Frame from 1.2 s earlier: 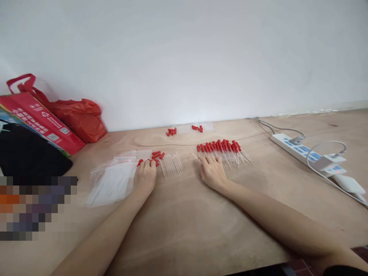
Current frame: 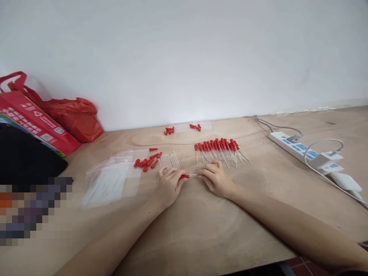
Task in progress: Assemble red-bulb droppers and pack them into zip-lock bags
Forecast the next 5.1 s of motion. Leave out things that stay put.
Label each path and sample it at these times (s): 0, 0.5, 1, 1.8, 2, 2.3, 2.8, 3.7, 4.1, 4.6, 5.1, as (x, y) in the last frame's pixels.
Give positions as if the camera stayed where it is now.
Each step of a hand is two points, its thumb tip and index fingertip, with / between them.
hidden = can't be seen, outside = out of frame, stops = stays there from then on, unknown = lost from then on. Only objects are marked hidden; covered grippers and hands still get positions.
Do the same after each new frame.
red rubber bulb: (185, 176) (185, 180) (187, 184) (184, 177) (195, 152) (196, 147) stops
clear dropper tube: (195, 176) (195, 178) (195, 183) (195, 179) (200, 158) hidden hidden hidden hidden hidden hidden
red rubber bulb: hidden hidden hidden hidden hidden hidden hidden (170, 162) (180, 174) (183, 175) (183, 179)
clear dropper tube: hidden hidden hidden hidden hidden hidden hidden (182, 157) (195, 170) (192, 174) (192, 177)
left hand: (185, 177)/(186, 177) (187, 180)/(189, 182) (189, 183)/(189, 187) (184, 179)/(187, 173) (180, 180)/(181, 177) (181, 180)/(180, 181) (154, 152)/(155, 152) (171, 163)/(171, 161) (183, 175)/(183, 174) (184, 177)/(186, 176) (184, 178)/(185, 181)
right hand: (202, 176)/(198, 176) (204, 178)/(195, 178) (203, 181)/(197, 183) (198, 181)/(198, 182) (202, 161)/(199, 158) (198, 152)/(199, 150) (181, 159)/(182, 157) (183, 158)/(183, 157) (205, 172)/(200, 172) (199, 176)/(195, 175) (200, 177)/(194, 177)

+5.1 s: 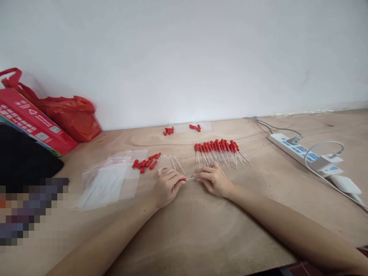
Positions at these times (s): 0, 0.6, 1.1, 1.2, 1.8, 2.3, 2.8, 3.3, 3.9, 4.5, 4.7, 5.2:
red rubber bulb: (183, 180) (182, 184) (184, 181) (182, 179) (192, 147) hidden hidden hidden hidden hidden hidden hidden
clear dropper tube: (191, 179) (192, 182) (191, 181) (190, 182) (195, 156) hidden hidden hidden hidden hidden hidden hidden
red rubber bulb: hidden hidden hidden hidden hidden hidden hidden (153, 161) (185, 175) (184, 176) (184, 178) (186, 185)
clear dropper tube: hidden hidden hidden hidden hidden hidden hidden hidden (198, 173) (194, 176) (193, 178) (195, 183)
red-bulb dropper: hidden hidden hidden hidden hidden (184, 151) (188, 150) (189, 150) (184, 161) stops
left hand: (184, 179)/(185, 183) (186, 184)/(185, 186) (186, 182)/(186, 184) (184, 179)/(186, 179) (163, 165)/(161, 160) (157, 163)/(156, 162) (155, 164)/(151, 165) (154, 163)/(152, 163) (184, 178)/(187, 176) (186, 177)/(187, 177) (186, 178)/(187, 180) (190, 184)/(190, 186)
right hand: (199, 179)/(193, 179) (198, 182)/(195, 183) (193, 183)/(194, 186) (192, 185)/(194, 186) (199, 153)/(200, 151) (179, 164)/(181, 159) (191, 158)/(192, 158) (192, 158)/(192, 159) (206, 175)/(200, 174) (201, 180)/(194, 177) (200, 182)/(194, 179) (202, 182)/(197, 183)

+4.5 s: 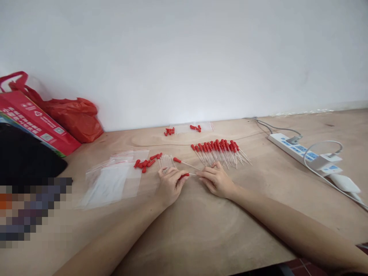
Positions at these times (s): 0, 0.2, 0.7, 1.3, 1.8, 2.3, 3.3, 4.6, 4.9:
red rubber bulb: (185, 176) (185, 177) (187, 184) (191, 167) (194, 148) (197, 148) hidden hidden hidden
clear dropper tube: (194, 175) (194, 177) (195, 182) (201, 168) hidden hidden hidden hidden hidden
red-bulb dropper: (183, 163) (183, 163) (183, 163) (183, 162) hidden hidden (194, 150) stops
left hand: (187, 176)/(188, 176) (187, 177)/(188, 179) (191, 183)/(190, 185) (182, 167)/(182, 166) unknown
right hand: (202, 179)/(195, 176) (201, 181)/(195, 178) (203, 181)/(198, 182) (203, 170)/(202, 172) (196, 154)/(196, 153) (194, 153)/(197, 156) (194, 154)/(197, 155) (188, 159)/(189, 155) (192, 159)/(191, 155)

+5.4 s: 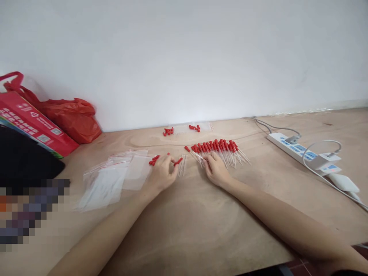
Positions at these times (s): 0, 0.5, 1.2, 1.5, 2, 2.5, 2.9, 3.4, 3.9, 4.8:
red rubber bulb: (178, 162) (189, 184) (188, 181) (188, 184) (188, 188) (185, 180) (188, 184) (189, 189) (189, 186) (214, 147)
clear dropper tube: (199, 156) (198, 175) (196, 180) (196, 183) (197, 186) (197, 179) (196, 183) (197, 188) (196, 186) hidden
left hand: (176, 166)/(176, 166) (190, 183)/(192, 182) (189, 182)/(192, 182) (191, 184)/(192, 186) (193, 189)/(193, 191) (188, 185)/(186, 178) (189, 184)/(191, 185) (191, 189)/(193, 190) (191, 187)/(192, 187) (181, 177)/(175, 167)
right hand: (205, 162)/(202, 161) (207, 176)/(199, 172) (203, 180)/(197, 178) (203, 183)/(198, 183) (201, 186)/(200, 189) (200, 179)/(200, 182) (199, 186)/(199, 186) (198, 189)/(199, 191) (195, 186)/(198, 192) (210, 152)/(213, 149)

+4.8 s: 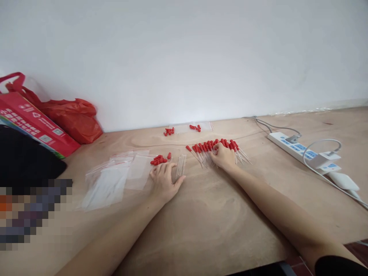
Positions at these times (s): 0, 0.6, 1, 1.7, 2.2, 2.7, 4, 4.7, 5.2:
red rubber bulb: hidden hidden hidden (185, 179) (187, 181) (188, 185) (191, 168) hidden hidden
left hand: (182, 176)/(177, 167) (168, 155)/(164, 157) (170, 151)/(166, 154) (187, 180)/(189, 180) (188, 182)/(189, 184) (189, 185)/(191, 187) (186, 180)/(185, 168) (165, 166)/(161, 165) (166, 161)/(163, 162)
right hand: (211, 152)/(214, 149) (182, 161)/(187, 164) (180, 161)/(184, 161) (206, 179)/(203, 179) (203, 182)/(199, 182) (205, 181)/(199, 182) (204, 172)/(203, 173) (190, 157)/(194, 158) (185, 162)/(187, 164)

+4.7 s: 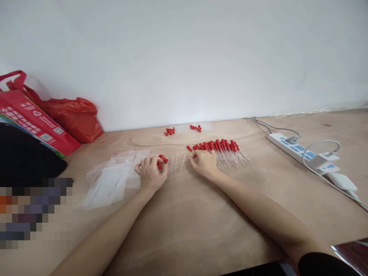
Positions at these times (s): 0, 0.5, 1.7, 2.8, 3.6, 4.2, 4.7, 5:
red rubber bulb: hidden hidden (190, 177) (189, 175) (189, 179) (188, 172) (190, 147) (190, 147)
clear dropper tube: hidden hidden (201, 171) (196, 174) (197, 179) (197, 175) (191, 153) hidden
left hand: (166, 165)/(162, 164) (167, 160)/(165, 161) (191, 182)/(191, 172) (189, 175)/(190, 176) (193, 180)/(192, 183) (186, 173)/(185, 166) (155, 158)/(156, 156) (156, 161)/(159, 156)
right hand: (191, 157)/(195, 158) (186, 161)/(188, 164) (207, 173)/(204, 172) (202, 176)/(197, 174) (201, 178)/(199, 181) (200, 174)/(197, 177) (192, 155)/(192, 153) (186, 156)/(188, 156)

